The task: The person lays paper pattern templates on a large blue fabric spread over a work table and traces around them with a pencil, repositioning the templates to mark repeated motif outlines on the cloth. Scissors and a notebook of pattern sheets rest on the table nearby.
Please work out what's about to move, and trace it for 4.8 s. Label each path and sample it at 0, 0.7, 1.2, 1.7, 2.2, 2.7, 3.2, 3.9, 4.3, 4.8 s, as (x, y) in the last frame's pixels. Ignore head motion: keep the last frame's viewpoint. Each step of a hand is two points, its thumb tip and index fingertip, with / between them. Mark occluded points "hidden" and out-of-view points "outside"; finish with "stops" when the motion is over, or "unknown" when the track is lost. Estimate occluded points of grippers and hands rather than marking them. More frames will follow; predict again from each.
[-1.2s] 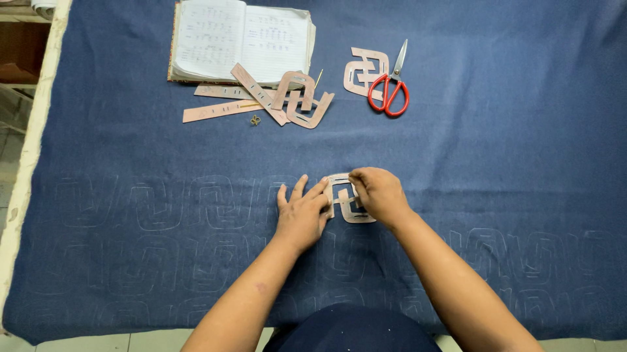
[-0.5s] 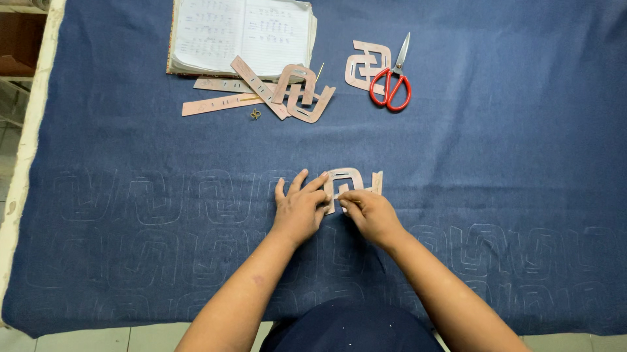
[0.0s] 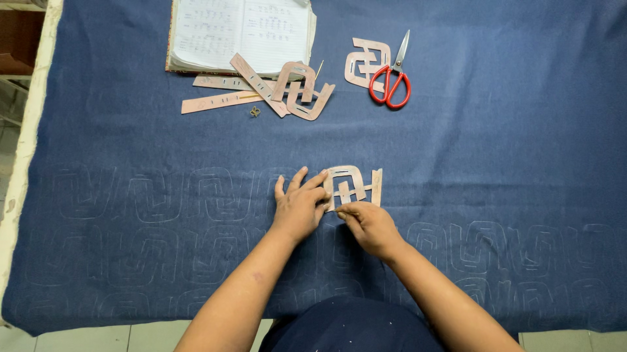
small thin marking pencil: (335, 211) (340, 187) (343, 182) (354, 190) (369, 200) (375, 178) (374, 167) (385, 164) (382, 189) (368, 214)
left hand: (326, 206)/(328, 201) (326, 205)/(327, 199) (326, 207)/(338, 185) (346, 211)/(342, 189) (348, 211)/(353, 188) (347, 210)/(353, 187) (347, 209)/(353, 188) (347, 209)/(353, 188) (347, 209)/(354, 188) (347, 210)/(347, 189)
right hand: (343, 215)/(338, 210) (347, 191)/(344, 186) (349, 182)/(348, 178) (361, 193)/(358, 187) (373, 204)/(372, 200) (379, 180)/(379, 176) (379, 168)/(378, 165) (387, 165)/(388, 163) (386, 191)/(386, 187) (373, 219)/(373, 212)

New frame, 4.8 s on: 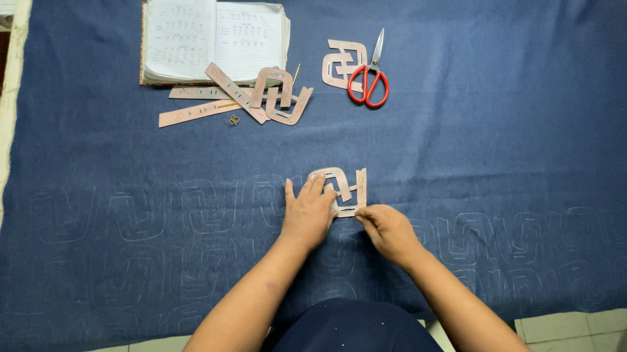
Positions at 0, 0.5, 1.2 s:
small thin marking pencil: (356, 214) (334, 213) (336, 195)
left hand: (334, 212)/(334, 191) (315, 202)/(325, 190) (312, 200)/(323, 182)
right hand: (361, 219)/(360, 212) (340, 217)/(338, 211) (343, 200)/(341, 195)

